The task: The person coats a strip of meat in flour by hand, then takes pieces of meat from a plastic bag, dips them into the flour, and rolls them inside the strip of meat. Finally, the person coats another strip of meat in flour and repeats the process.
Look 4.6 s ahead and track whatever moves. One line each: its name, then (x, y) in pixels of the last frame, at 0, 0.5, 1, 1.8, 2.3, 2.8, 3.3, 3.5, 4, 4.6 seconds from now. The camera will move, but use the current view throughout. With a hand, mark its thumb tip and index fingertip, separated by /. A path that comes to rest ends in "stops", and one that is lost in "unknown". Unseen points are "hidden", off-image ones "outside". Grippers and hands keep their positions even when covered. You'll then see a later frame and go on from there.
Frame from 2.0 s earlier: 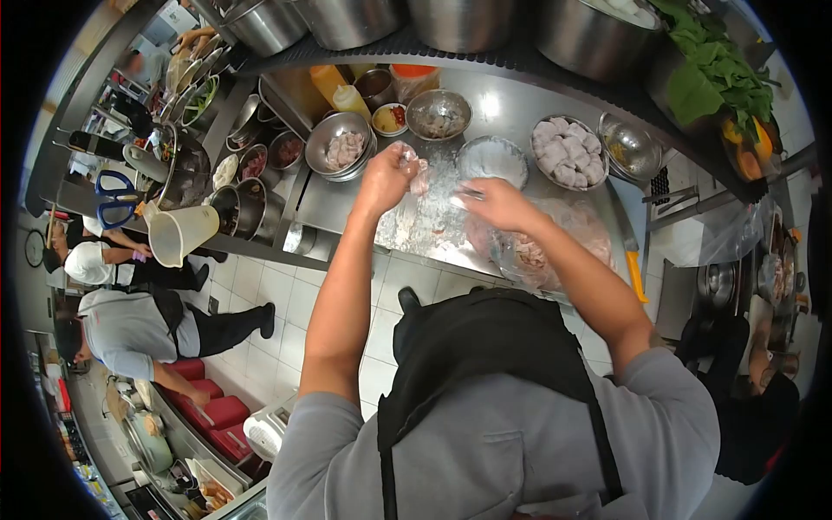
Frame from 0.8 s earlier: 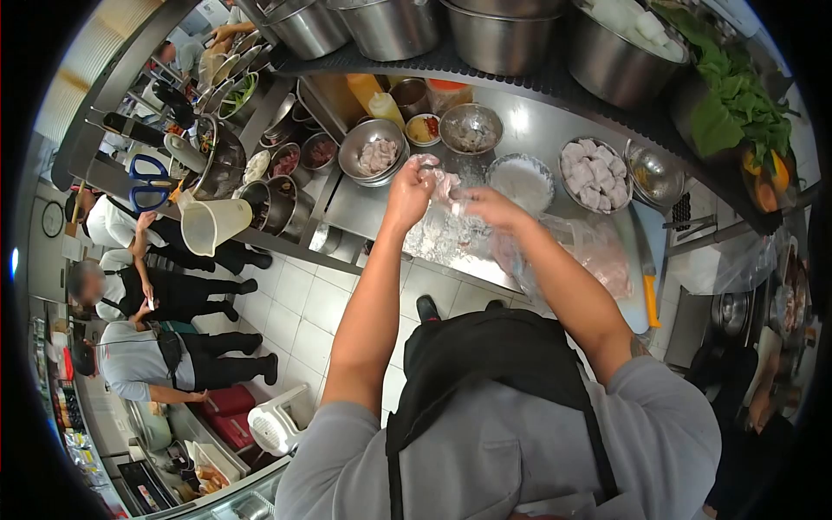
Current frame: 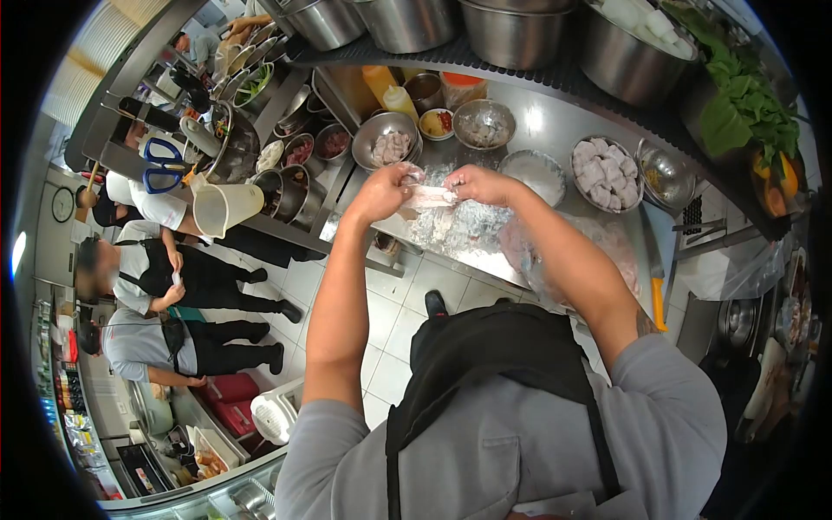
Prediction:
strip of raw meat: (432, 196) (454, 201) (446, 187) (403, 212) (419, 176) (444, 163) (451, 173) (450, 173) (449, 193) (451, 196)
left hand: (407, 194)/(419, 178) (447, 212)/(447, 198) (444, 193)/(445, 195) (399, 198)/(399, 199) (419, 177)/(411, 173) (436, 181)/(445, 173) (442, 203)/(443, 199) (442, 203)/(441, 200) (433, 215)/(435, 209) (438, 221)/(429, 213)
right hand: (450, 200)/(441, 202) (461, 204)/(455, 199) (455, 189)/(459, 182) (392, 145)/(388, 138) (426, 186)/(413, 175) (446, 151)/(435, 149) (453, 153)/(447, 148) (454, 150)/(449, 144) (459, 170)/(456, 164) (468, 164)/(467, 159)

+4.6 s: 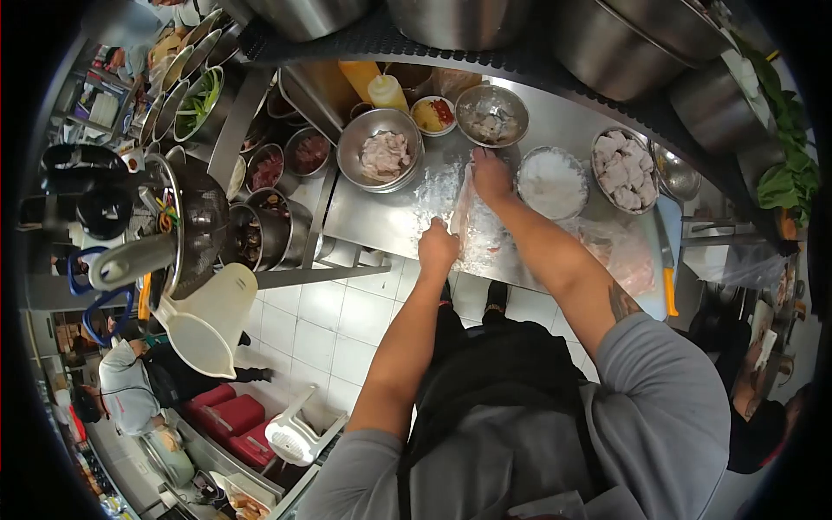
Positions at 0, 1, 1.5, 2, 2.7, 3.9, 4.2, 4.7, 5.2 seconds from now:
left hand: (453, 235)/(439, 226) (442, 264)/(450, 254) (440, 260)/(451, 251) (439, 258)/(450, 249) (437, 256)/(449, 249) (439, 281)/(456, 263) (440, 282)/(457, 263) (443, 287)/(453, 272) (445, 289)/(455, 269)
right hand: (477, 164)/(476, 158) (463, 264)/(468, 258) (460, 262)/(467, 258) (460, 257)/(470, 251) (461, 266)/(464, 262) (465, 198)/(467, 187) (464, 191)/(466, 177) (471, 179)/(473, 174) (468, 184)/(465, 177)

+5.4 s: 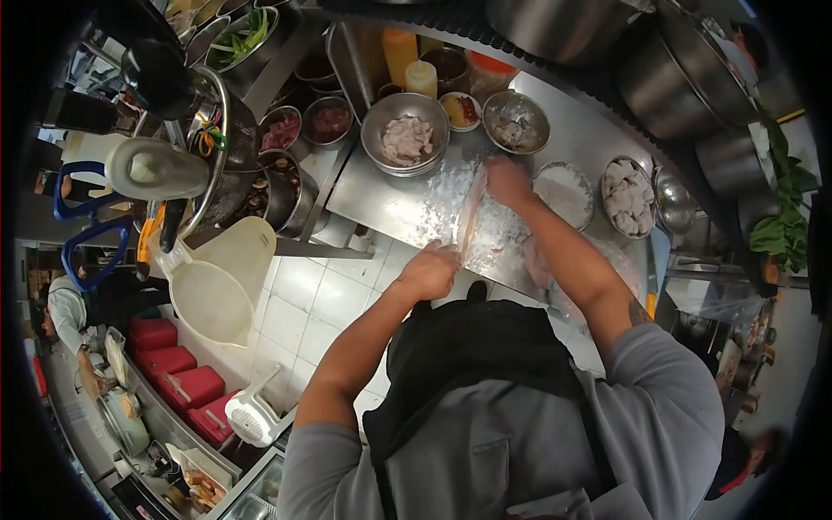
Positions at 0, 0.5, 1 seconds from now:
left hand: (445, 279)/(454, 268) (445, 258)/(456, 242) (555, 269)/(561, 261)
right hand: (491, 176)/(486, 168) (487, 226)/(481, 221) (601, 269)/(599, 265)

